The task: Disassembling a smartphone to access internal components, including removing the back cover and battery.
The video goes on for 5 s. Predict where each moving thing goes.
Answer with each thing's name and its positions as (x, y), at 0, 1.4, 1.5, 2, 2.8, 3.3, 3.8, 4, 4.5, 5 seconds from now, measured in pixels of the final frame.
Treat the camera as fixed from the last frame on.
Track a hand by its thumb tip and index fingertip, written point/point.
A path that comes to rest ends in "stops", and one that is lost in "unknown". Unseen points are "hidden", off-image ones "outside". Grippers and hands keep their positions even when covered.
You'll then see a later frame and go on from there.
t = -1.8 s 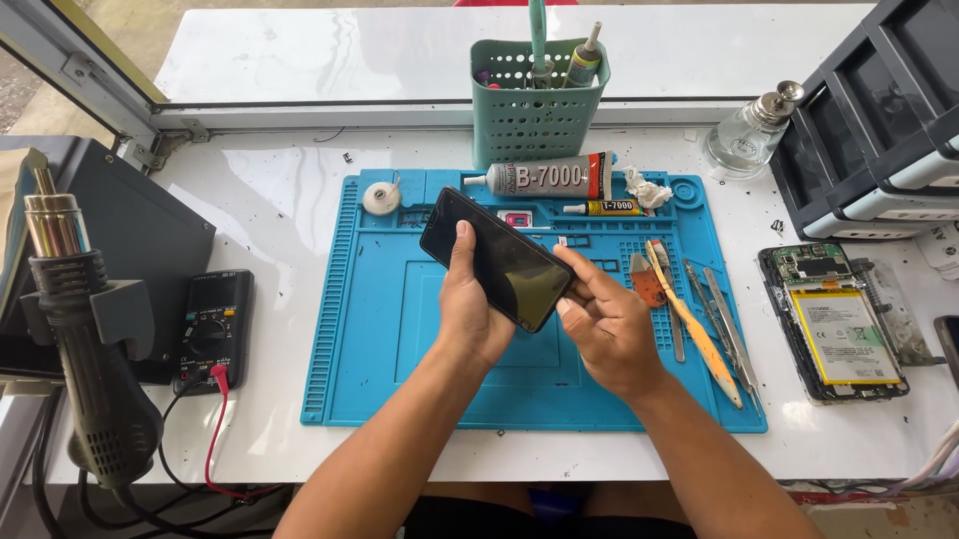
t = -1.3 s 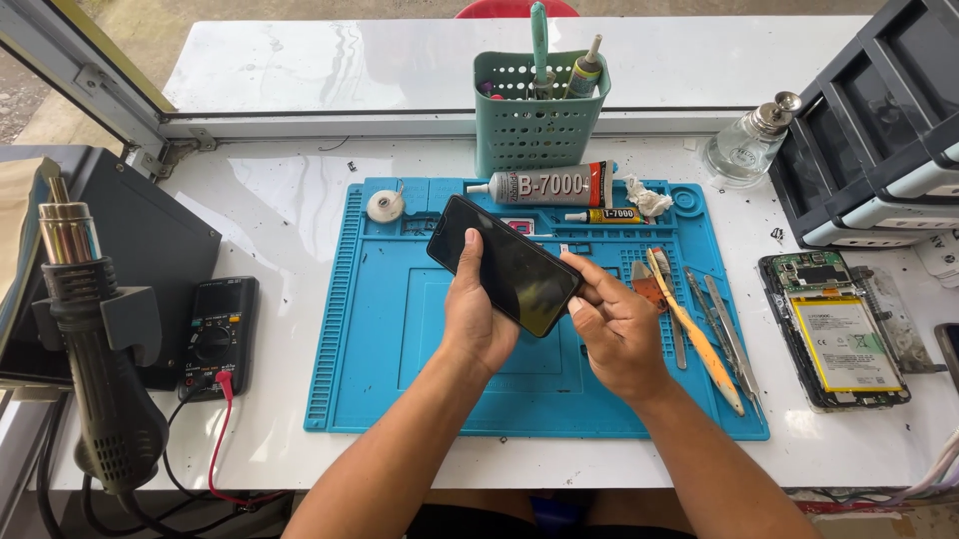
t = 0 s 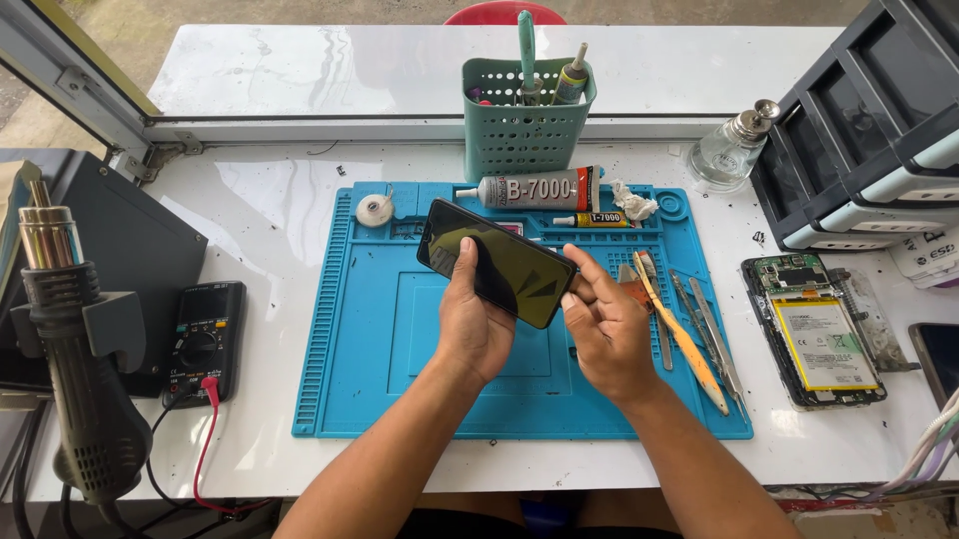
black smartphone: (498, 264) (476, 265) (477, 264) (476, 266) (491, 277) (495, 276) (503, 283) (505, 286) (517, 292) (522, 298)
left hand: (467, 235)/(496, 243) (483, 225)/(480, 247) (483, 225)/(478, 247) (489, 230)/(479, 252) (509, 247)/(498, 263) (510, 243)/(503, 262) (523, 247)/(514, 267) (523, 251)/(515, 271) (540, 254)/(527, 275) (546, 254)/(538, 279)
right hand: (573, 306)/(572, 252) (544, 335)/(522, 307) (541, 337)/(519, 309) (537, 338)/(519, 314) (535, 343)/(524, 292) (543, 328)/(534, 287) (539, 331)/(539, 268) (549, 329)/(547, 269) (556, 335)/(556, 258) (561, 329)/(559, 259)

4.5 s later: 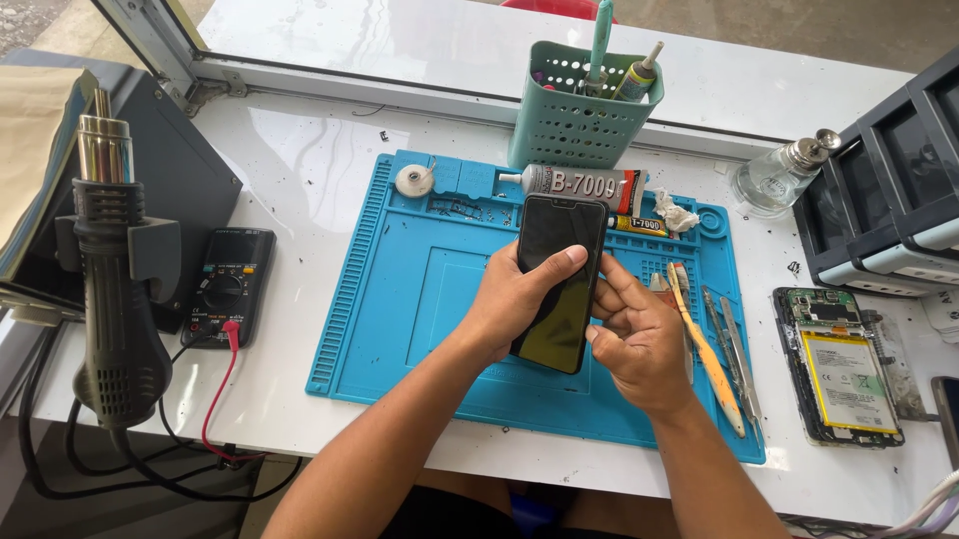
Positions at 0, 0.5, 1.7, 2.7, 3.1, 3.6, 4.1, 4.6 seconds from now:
black smartphone: (557, 283) (562, 289) (595, 272) (599, 274) (603, 272) (603, 277) (607, 286) (611, 288)
left hand: (594, 246)/(572, 267) (599, 248)/(581, 272) (611, 343)/(558, 217) (617, 340)/(568, 208) (619, 343)/(576, 208) (597, 353)/(571, 227) (593, 358)/(579, 234) (587, 363)/(581, 237)
right hand: (588, 331)/(600, 255) (594, 327)/(602, 257) (616, 295)/(618, 248) (627, 289)/(602, 260) (624, 292)/(606, 257) (630, 292)/(647, 227) (656, 281)/(655, 238) (673, 274)/(661, 244)

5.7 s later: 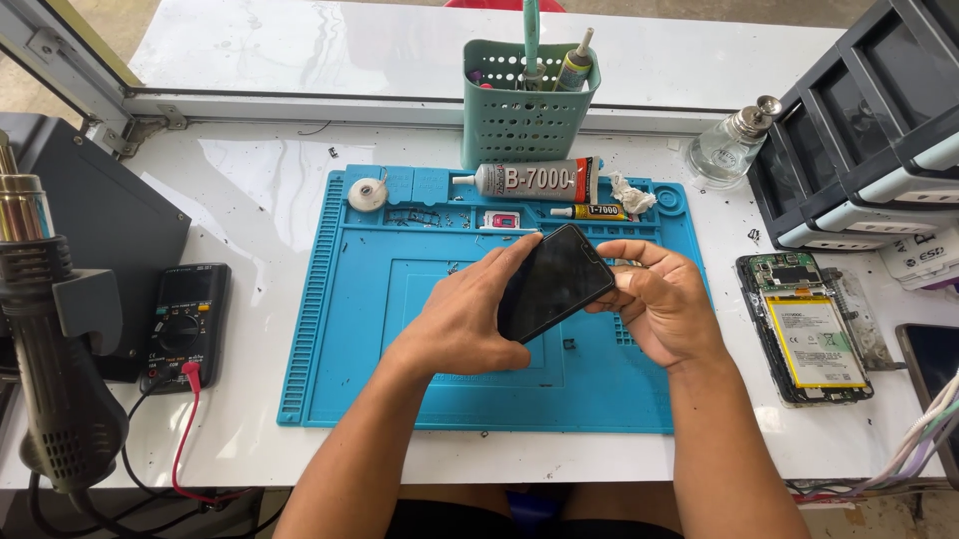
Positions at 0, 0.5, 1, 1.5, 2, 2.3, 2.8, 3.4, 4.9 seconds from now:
black smartphone: (539, 289) (531, 286) (528, 284) (529, 290) (553, 277) (522, 269) (491, 260) (494, 264) (529, 283)
gray phone back cover: hidden hidden hidden hidden hidden (535, 269) (519, 256) (555, 236) (699, 211)
small motherboard shield cover: hidden hidden hidden hidden hidden hidden hidden (474, 209) (539, 223)
left hand: (509, 352)/(538, 229) (487, 343)/(536, 236) (480, 333)/(536, 234) (482, 340)/(541, 242) (519, 347)/(537, 222) (527, 330)/(514, 224) (526, 302)/(534, 252) (517, 284)/(508, 249) (523, 310)/(571, 259)
right hand: (618, 284)/(602, 253) (609, 306)/(593, 263) (601, 298)/(585, 255) (603, 299)/(589, 247) (629, 255)/(584, 234) (539, 307)/(528, 257) (527, 350)/(526, 267) (585, 267)/(568, 255) (715, 255)/(743, 224)

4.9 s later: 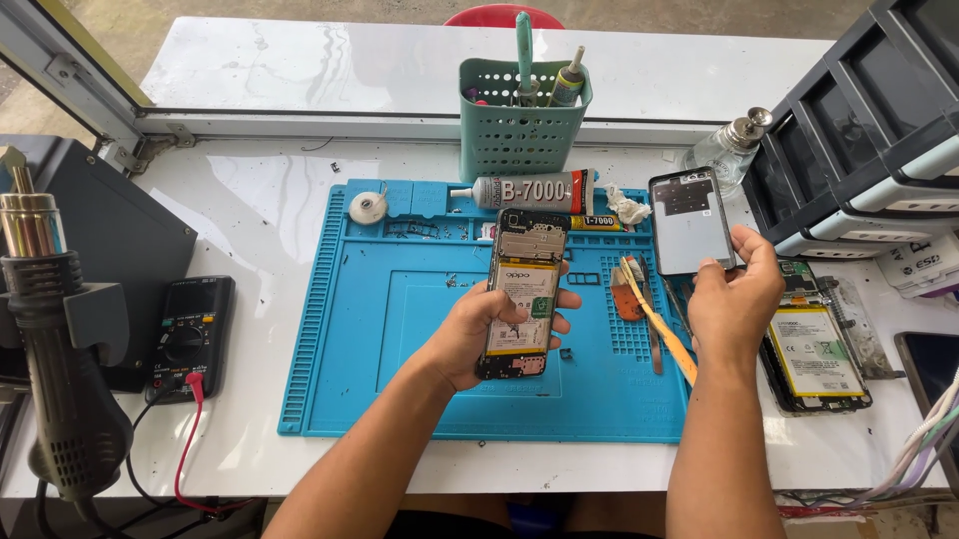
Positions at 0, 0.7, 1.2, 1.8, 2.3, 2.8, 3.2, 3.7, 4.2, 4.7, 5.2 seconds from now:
black smartphone: (523, 293) (519, 289) (518, 294) (525, 316) (525, 326) (523, 330) (520, 332) (520, 333) (526, 332) (529, 329) (530, 325)
gray phone back cover: (691, 222) (674, 215) (664, 217) stops
small motherboard shield cover: (532, 235) (527, 229) (529, 235) (551, 263) (550, 271) (542, 274) (540, 276) (540, 276) (558, 274) (583, 265) (605, 259)
left hand: (517, 320)/(565, 269) (519, 302)/(562, 264) (501, 258)/(566, 276) (524, 262)/(568, 298) (531, 276)/(562, 306) (532, 281)/(562, 321) (532, 277)/(560, 326) (534, 277)/(560, 327) (535, 276)/(557, 321) (537, 283)/(563, 320) (538, 289)/(566, 309)
right hand: (708, 264)/(736, 234) (707, 260)/(727, 226) (658, 245)/(666, 228) (556, 282)/(564, 251) (550, 290)/(554, 261) (546, 291)/(542, 257) (547, 293)/(539, 258) (548, 293)/(538, 259) (579, 285)/(559, 245) (610, 269)/(595, 234) (622, 263)/(622, 229)

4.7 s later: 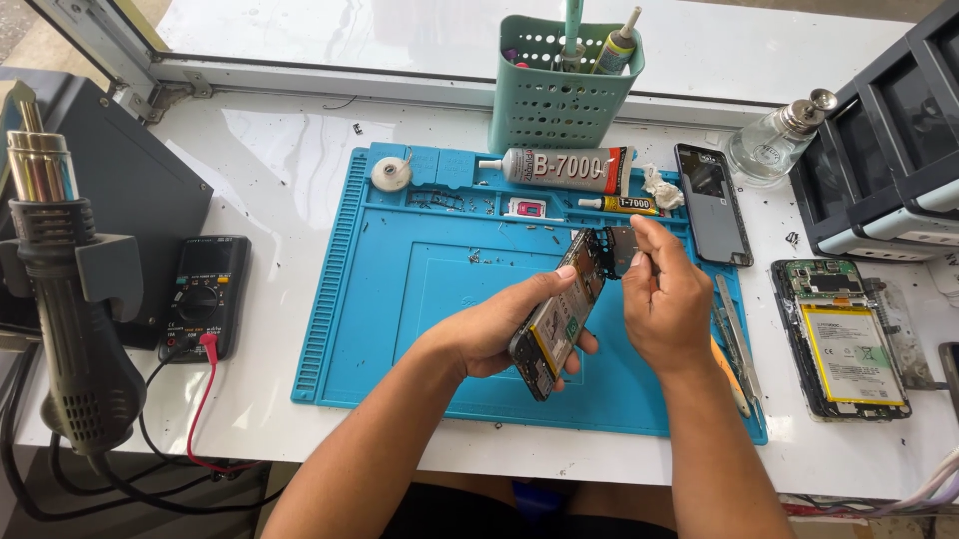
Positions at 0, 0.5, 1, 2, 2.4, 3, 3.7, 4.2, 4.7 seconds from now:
black smartphone: (559, 314) (561, 310) (549, 282) (550, 283) (550, 281) (555, 285) stops
small motherboard shield cover: (619, 250) (644, 245) (687, 260) (683, 255) (682, 252) (631, 222) stops
left hand: (575, 266)/(592, 307) (577, 273)/(597, 296) (550, 258)/(581, 264) (552, 260)/(578, 267) (554, 260)/(583, 264) (559, 266)/(593, 273) stops
right hand: (648, 256)/(636, 217) (661, 250)/(665, 214) (722, 236)/(732, 210) (669, 274)/(686, 253) (707, 265)/(700, 252) (647, 255)/(624, 235) (643, 261)/(627, 240) (640, 254)/(623, 240) (619, 255)/(609, 241)

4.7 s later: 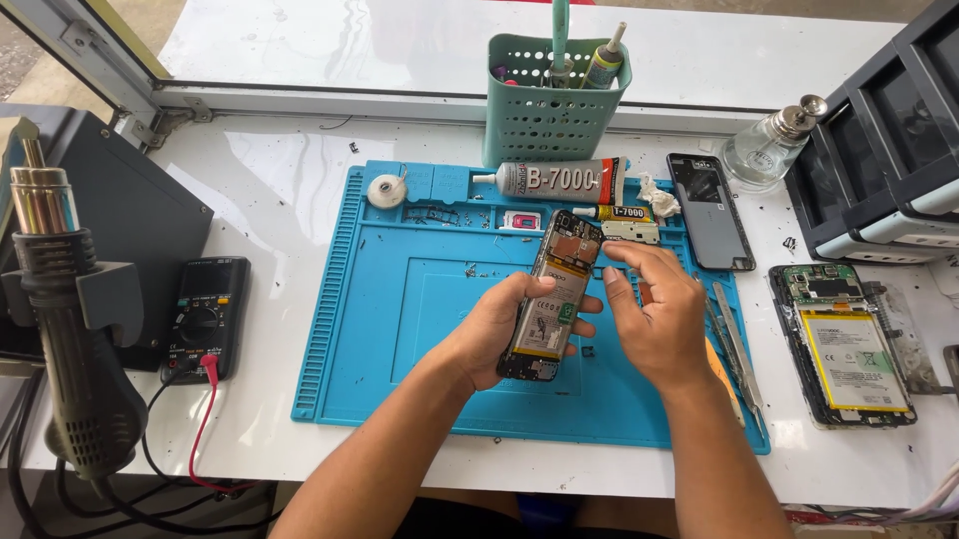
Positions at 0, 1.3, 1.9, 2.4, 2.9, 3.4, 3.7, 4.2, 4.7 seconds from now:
left hand: (550, 282)/(593, 284) (557, 276)/(599, 285) (546, 280)/(612, 288) (548, 286)/(609, 288) (555, 278)/(605, 291) (552, 269)/(602, 286) (550, 267)/(602, 286) (517, 243)/(587, 252) (528, 257)/(583, 248)
right hand: (613, 266)/(603, 251) (601, 269)/(609, 252) (616, 272)/(625, 251) (649, 269)/(668, 246) (621, 273)/(624, 251) (619, 276)/(625, 250) (623, 275)/(631, 248) (573, 294)/(588, 285) (564, 291)/(585, 275)

